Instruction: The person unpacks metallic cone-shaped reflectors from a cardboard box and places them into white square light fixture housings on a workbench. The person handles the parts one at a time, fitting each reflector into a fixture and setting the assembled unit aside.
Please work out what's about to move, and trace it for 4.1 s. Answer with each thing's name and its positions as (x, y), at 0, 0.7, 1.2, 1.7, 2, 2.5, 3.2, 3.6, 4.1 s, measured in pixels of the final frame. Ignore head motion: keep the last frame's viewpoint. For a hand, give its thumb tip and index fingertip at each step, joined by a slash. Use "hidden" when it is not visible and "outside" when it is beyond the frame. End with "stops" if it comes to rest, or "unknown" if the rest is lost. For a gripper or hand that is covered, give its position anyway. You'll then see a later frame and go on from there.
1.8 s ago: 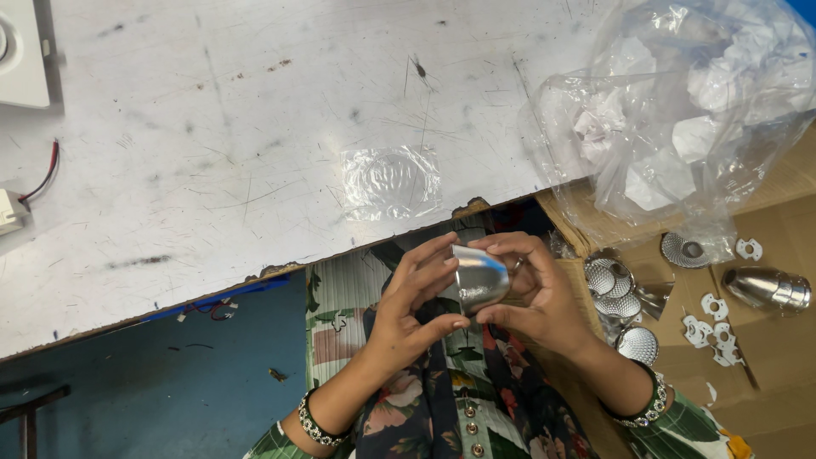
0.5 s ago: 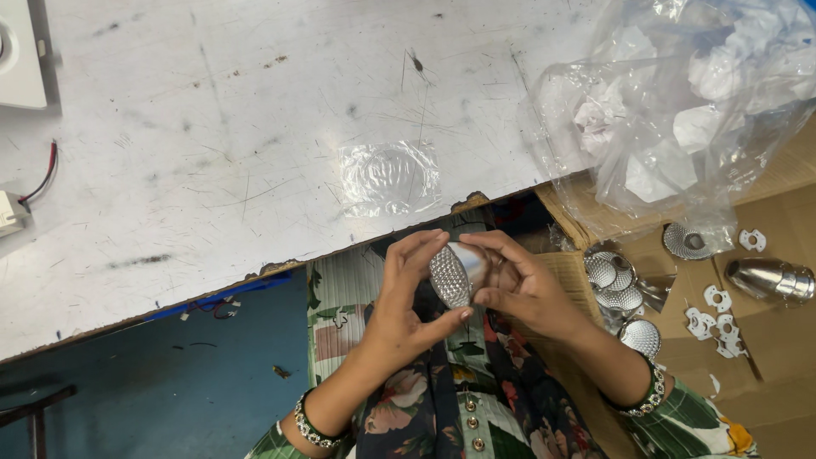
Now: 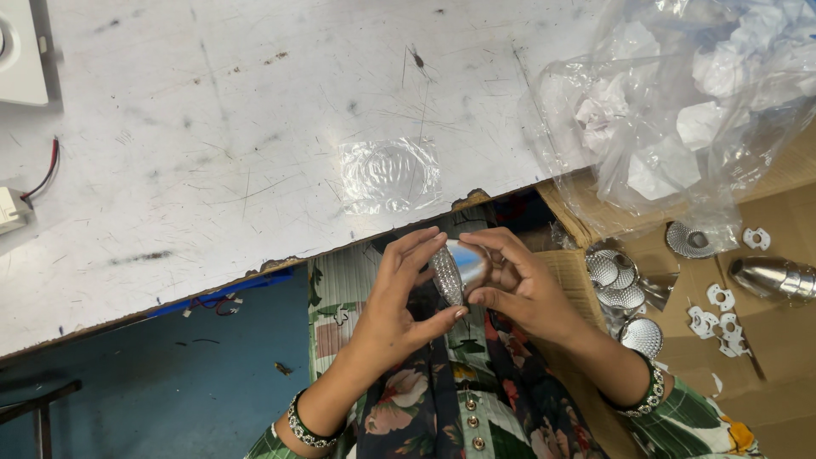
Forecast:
metallic cone reflector with clear lens: (459, 270) (481, 279) (478, 288) (469, 271) (462, 281) (466, 284) (488, 272) (444, 113) outside
left hand: (464, 317)/(446, 239) (486, 320)/(450, 243) (469, 306)/(466, 264) (462, 292)/(450, 252) (466, 297)/(464, 265) (477, 302)/(477, 267) (471, 294)/(463, 242) (408, 122)/(408, 79) outside
right hand: (471, 295)/(464, 238) (472, 298)/(472, 256) (476, 314)/(480, 293) (504, 276)/(505, 267) (482, 298)/(482, 269) (482, 296)/(486, 279) (507, 266)/(506, 247) (523, 251)/(505, 230) (494, 251)/(476, 241)

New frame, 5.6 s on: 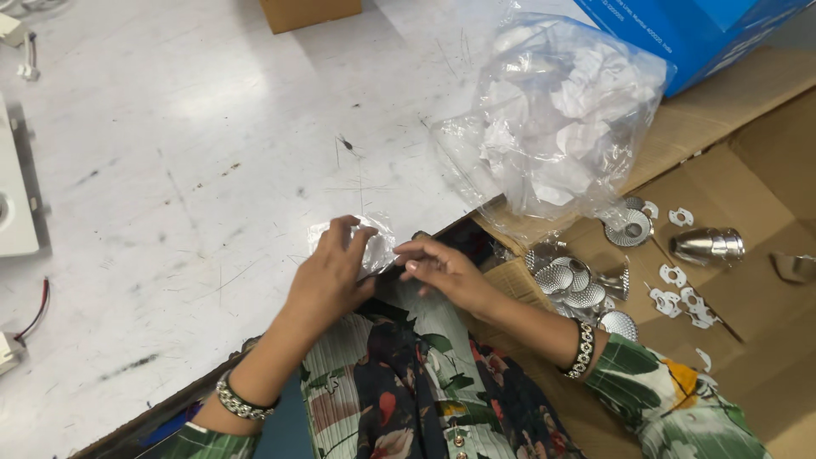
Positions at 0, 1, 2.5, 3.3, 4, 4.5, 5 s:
metallic cone reflector: hidden hidden hidden (596, 249) (430, 271) (472, 260) (475, 251)
clear round lens disc: (356, 242) (274, 253) (245, 257) (248, 255) (375, 305) (386, 283) (423, 300)
small clear plastic wrapper: (363, 245) (453, 203) hidden hidden hidden hidden hidden
left hand: (369, 280)/(371, 230) (253, 259)/(260, 214) (203, 267)/(207, 232) (215, 270)/(223, 226) (411, 328)/(383, 262) (378, 294)/(373, 277) (410, 309)/(423, 263)
right hand: (409, 268)/(395, 252) (465, 252)/(473, 202) (656, 220)/(644, 220) (586, 257)/(608, 249) (454, 288)/(444, 241) (511, 248)/(477, 243) (521, 249)/(484, 234)

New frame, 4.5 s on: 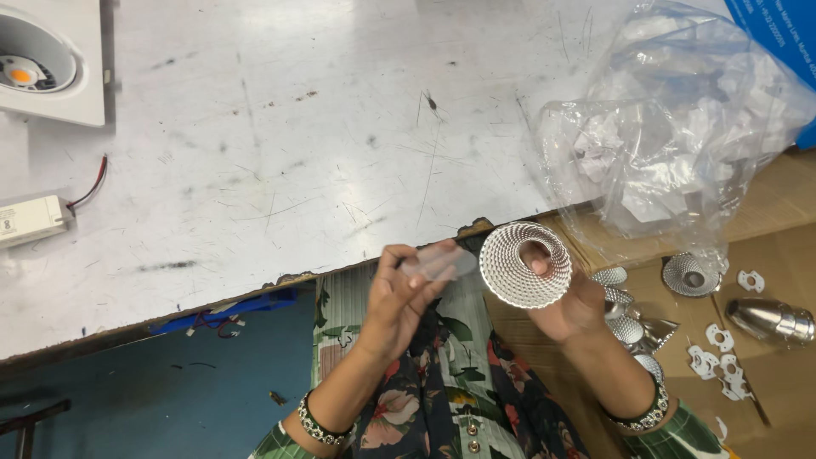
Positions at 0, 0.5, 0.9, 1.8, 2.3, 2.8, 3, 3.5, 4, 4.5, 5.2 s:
metallic cone reflector: (524, 265) (532, 257) (486, 272) (475, 285) (472, 293) (472, 294) (469, 297) (483, 299) (486, 309) stops
clear round lens disc: (436, 265) (468, 294) (453, 282) (450, 288) (445, 293) (446, 293) (443, 297) (467, 304) (471, 315) stops
left hand: (421, 272)/(416, 251) (451, 298)/(470, 252) (464, 320)/(446, 247) (459, 324)/(448, 252) (450, 323)/(445, 253) (450, 329)/(450, 257) (452, 328)/(448, 257) (477, 341)/(471, 291) (474, 345)/(469, 296) (466, 345)/(457, 265) (470, 355)/(465, 281)
right hand: (572, 267)/(534, 249) (585, 272)/(545, 242) (501, 299)/(509, 247) (491, 318)/(500, 280) (489, 325)/(497, 292) (487, 330)/(497, 295) (482, 337)/(492, 293) (476, 344)/(476, 267) (476, 353)/(476, 272) (464, 350)/(489, 285) (462, 355)/(486, 294)

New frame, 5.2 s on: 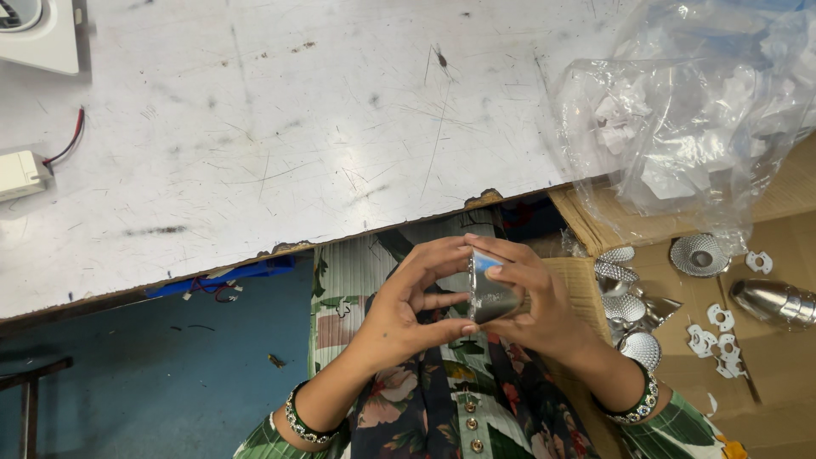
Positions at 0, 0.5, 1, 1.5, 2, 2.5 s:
left hand: (473, 330)/(471, 254) (472, 333)/(469, 258) (471, 335)/(471, 258) (472, 320)/(457, 251) (492, 316)/(462, 267) (457, 287)/(453, 258)
right hand: (465, 329)/(493, 269) (462, 325)/(491, 272) (462, 324)/(488, 273) (457, 323)/(474, 264) (469, 298)/(467, 275) (494, 289)/(502, 259)

